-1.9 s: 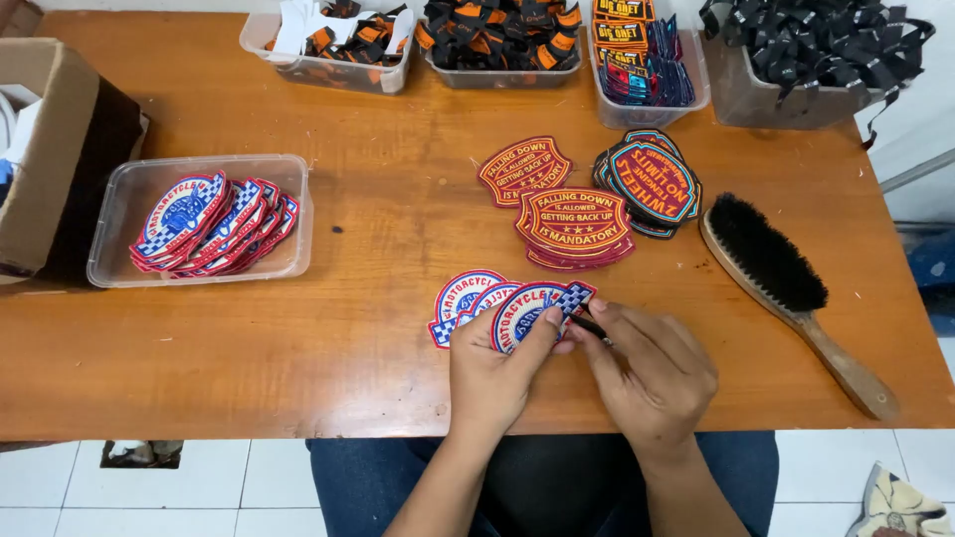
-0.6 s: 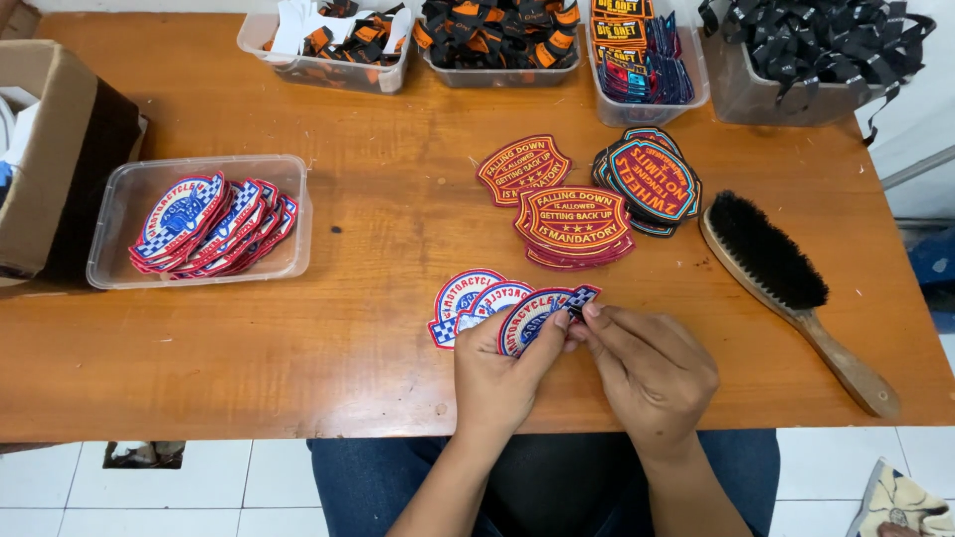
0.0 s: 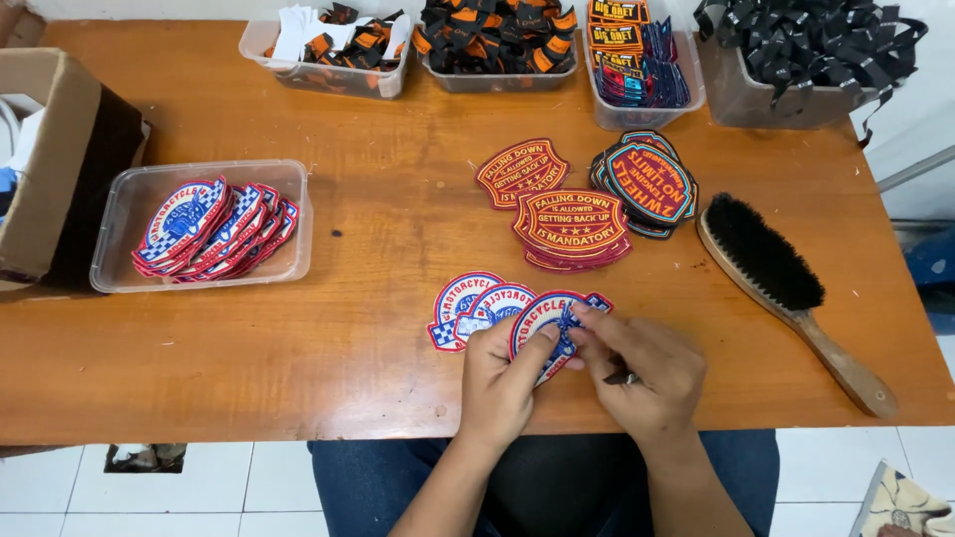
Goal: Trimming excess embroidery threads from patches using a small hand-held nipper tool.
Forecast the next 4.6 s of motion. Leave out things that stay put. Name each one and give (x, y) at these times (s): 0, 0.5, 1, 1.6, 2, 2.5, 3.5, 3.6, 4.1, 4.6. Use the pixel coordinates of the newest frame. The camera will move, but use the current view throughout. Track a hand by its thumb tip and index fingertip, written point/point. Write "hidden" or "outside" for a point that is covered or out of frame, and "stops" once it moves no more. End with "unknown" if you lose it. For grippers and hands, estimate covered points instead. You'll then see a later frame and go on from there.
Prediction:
red, white and blue motorcycle patch: (552, 331) (542, 323) (550, 331) (553, 334) (550, 340) (549, 341) (500, 290) (476, 297) (450, 326) (452, 332)
small black thread nipper: (621, 374) (686, 349) (651, 337) (650, 339) (651, 332) (650, 330) (625, 281) (567, 280) (506, 318) (506, 317)
left hand: (553, 326)/(575, 332) (552, 320)/(569, 313) (563, 327)/(579, 328) (564, 330)/(581, 333) (565, 334)/(576, 337) (562, 334)/(574, 336) (511, 291)/(515, 281) (485, 292)/(496, 294) (455, 323)/(470, 316) (467, 338)/(478, 329)
right hand: (574, 329)/(581, 311) (631, 318)/(646, 294) (619, 314)/(605, 315) (604, 320)/(607, 323) (616, 317)/(600, 325) (616, 318)/(604, 326) (621, 294)/(610, 278) (564, 298)/(567, 283) (496, 330)/(491, 304) (493, 341)/(486, 315)

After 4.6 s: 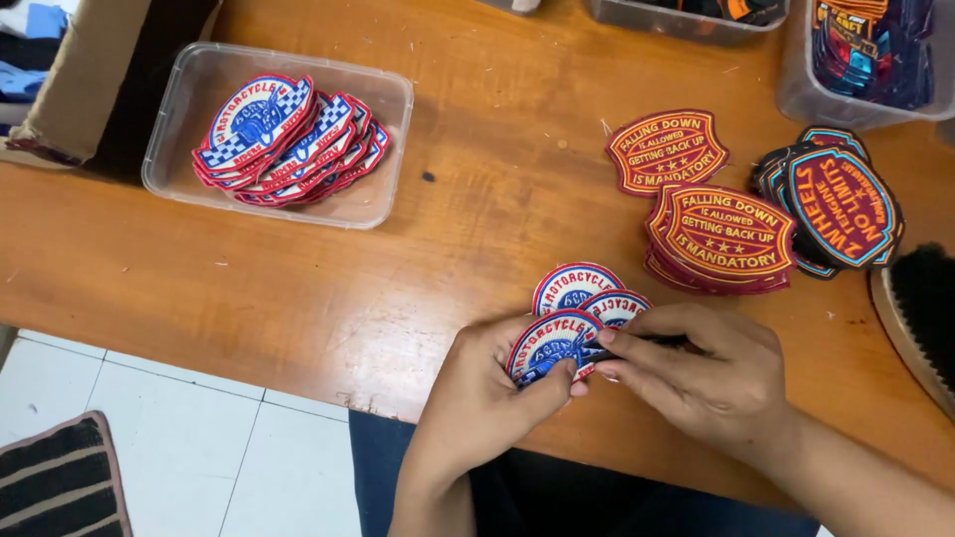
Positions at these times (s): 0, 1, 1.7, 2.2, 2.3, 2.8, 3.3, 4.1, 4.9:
red, white and blue motorcycle patch: (558, 351) (552, 345) (551, 342) (554, 341) (553, 341) (554, 342) (553, 337) (573, 338) (578, 338)
small black thread nipper: (627, 346) (624, 343) (625, 340) (624, 341) (625, 341) (628, 346) (626, 344) (614, 330) (613, 328)
left hand: (578, 364)/(594, 356) (570, 358)/(581, 354) (572, 356)/(583, 346) (571, 355)/(586, 346) (571, 355)/(586, 343) (572, 353)/(586, 338) (573, 350)/(585, 326) (587, 342)/(605, 316) (591, 346)/(609, 326)
right hand: (601, 367)/(603, 337) (599, 363)/(601, 340) (602, 363)/(604, 333) (598, 359)/(601, 336) (597, 359)/(600, 336) (597, 361)/(601, 341) (599, 362)/(609, 337) (612, 346)/(624, 322) (615, 339)/(628, 316)

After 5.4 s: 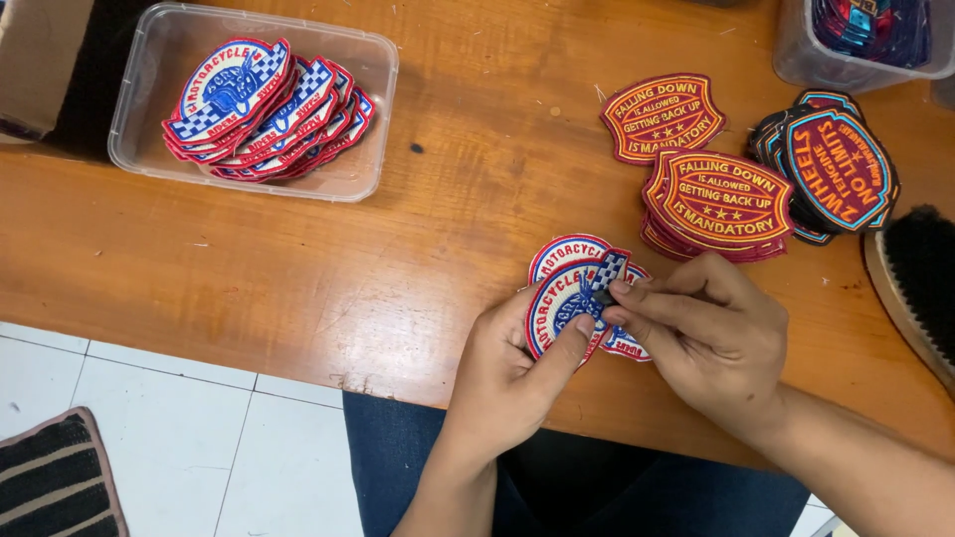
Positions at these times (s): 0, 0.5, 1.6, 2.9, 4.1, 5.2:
red, white and blue motorcycle patch: (576, 309) (572, 310) (575, 321) (588, 337) stops
small black thread nipper: (609, 298) (621, 296) (668, 375) (627, 323) (634, 325) (720, 322)
left hand: (591, 318)/(606, 291) (586, 316)/(601, 286) (583, 323)/(601, 299) (608, 343)/(625, 298) (610, 341)/(625, 300) (616, 337)/(634, 324)
right hand: (609, 311)/(623, 288) (618, 309)/(640, 281) (694, 405)/(598, 318) (650, 296)/(673, 326) (658, 294)/(685, 334) (684, 287)/(649, 298)

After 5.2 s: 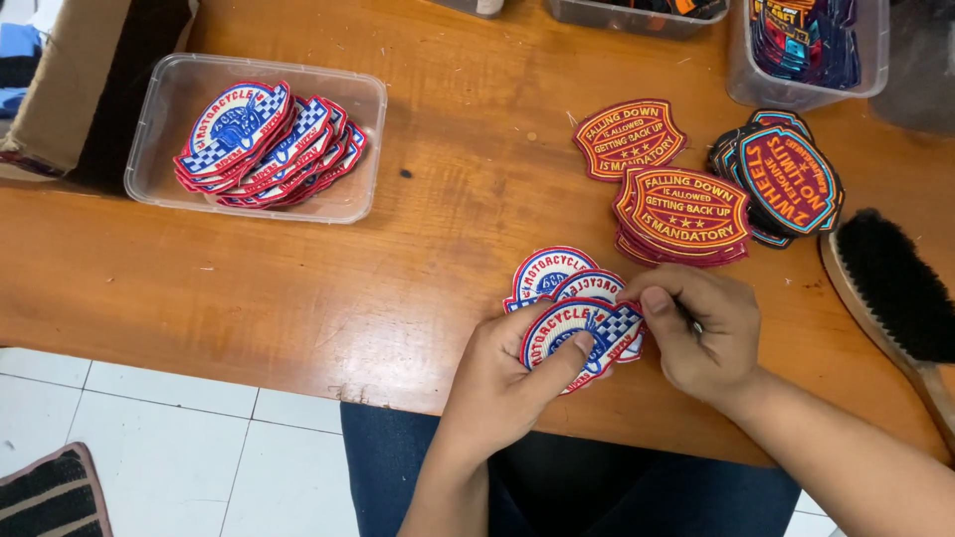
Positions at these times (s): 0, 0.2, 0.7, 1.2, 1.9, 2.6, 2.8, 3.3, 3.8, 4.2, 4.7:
red, white and blue motorcycle patch: (575, 342) (576, 343) (573, 340) (569, 337) (594, 299) (590, 287) (590, 288) (591, 290) (605, 303) (607, 303) (615, 316)
small black thread nipper: (688, 319) (674, 324) (680, 315) (670, 323) (700, 291) (698, 295) (697, 297) (694, 297) (700, 300) (702, 296) (690, 300)
left hand: (592, 335)/(608, 324) (591, 340)/(608, 328) (586, 333)/(606, 317) (573, 320)/(602, 312) (587, 353)/(587, 296) (565, 312)/(577, 298) (562, 315)/(565, 305) (544, 305)/(569, 304) (568, 323)/(582, 317) (575, 330)/(583, 317) (585, 335)/(583, 330)
right hand: (653, 289)/(624, 301) (620, 309)/(624, 320) (641, 311)/(630, 310) (627, 310)/(628, 326) (660, 269)/(658, 299) (659, 274)/(658, 302) (655, 278)/(657, 305) (654, 279)/(656, 305) (655, 286)/(660, 308) (661, 283)/(660, 308) (640, 285)/(648, 310)

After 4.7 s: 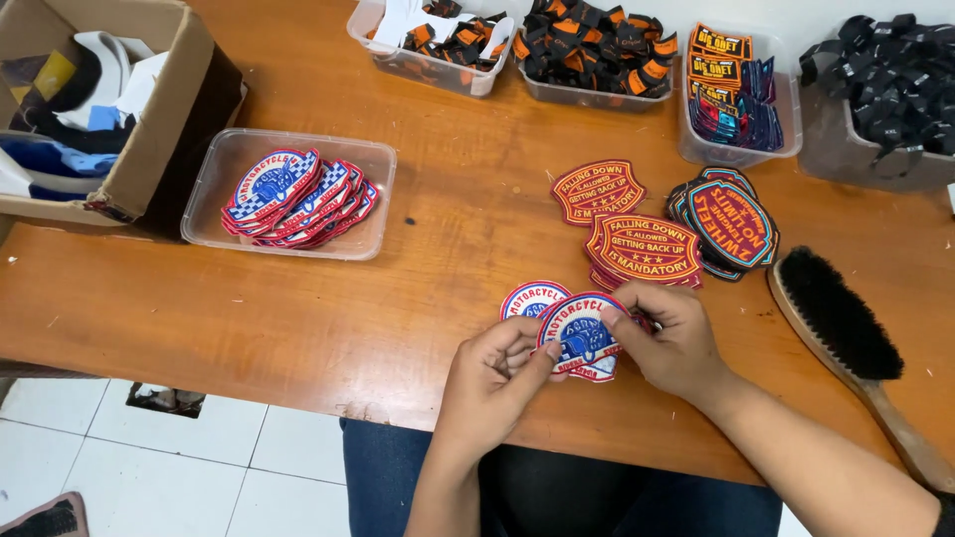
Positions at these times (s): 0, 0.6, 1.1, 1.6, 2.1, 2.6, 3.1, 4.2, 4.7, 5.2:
red, white and blue motorcycle patch: (583, 334) (584, 334) (583, 333) (577, 331) (626, 353) (633, 380) (616, 326) (607, 333) stops
small black thread nipper: (646, 321) (646, 324) (645, 322) (648, 313) (663, 297) (654, 325) (678, 315) (621, 344) stops
left hand: (556, 349)/(556, 345) (559, 348)/(559, 346) (558, 347)/(559, 346) (558, 361)/(552, 357) (615, 345)/(616, 336) (619, 393)/(638, 317) (592, 340)/(587, 314) (583, 337)/(613, 332) stops
right hand: (605, 309)/(613, 331) (608, 320)/(603, 326) (606, 315)/(602, 327) (608, 304)/(607, 315) (632, 297)/(619, 304) (623, 359)/(617, 298) (687, 331)/(659, 304) (621, 359)/(616, 323) stops

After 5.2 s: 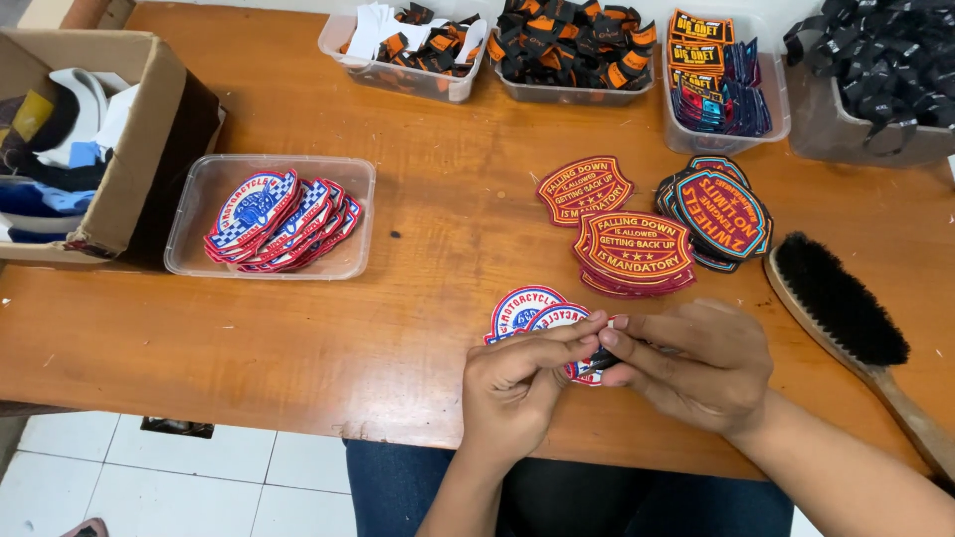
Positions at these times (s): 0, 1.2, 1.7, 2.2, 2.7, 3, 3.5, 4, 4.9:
red, white and blue motorcycle patch: (592, 346) (600, 334) (600, 330) (601, 329) (600, 329) (601, 329) (604, 329) (600, 333) (597, 352)
small black thread nipper: (607, 358) (604, 352) (603, 352) (604, 350) (603, 350) (602, 349) (605, 346) (686, 310) (681, 337)
left hand: (570, 350)/(597, 350) (562, 348)/(593, 347) (558, 347)/(591, 343) (558, 345)/(591, 341) (555, 345)/(590, 341) (555, 347)/(591, 340) (559, 347)/(592, 338) (576, 347)/(575, 306) (556, 332)/(572, 318)
right hand: (607, 374)/(604, 339) (607, 364)/(604, 335) (606, 363)/(604, 334) (604, 363)/(602, 334) (605, 362)/(603, 336) (604, 360)/(601, 334) (608, 359)/(604, 336) (647, 367)/(645, 276) (618, 332)/(622, 345)

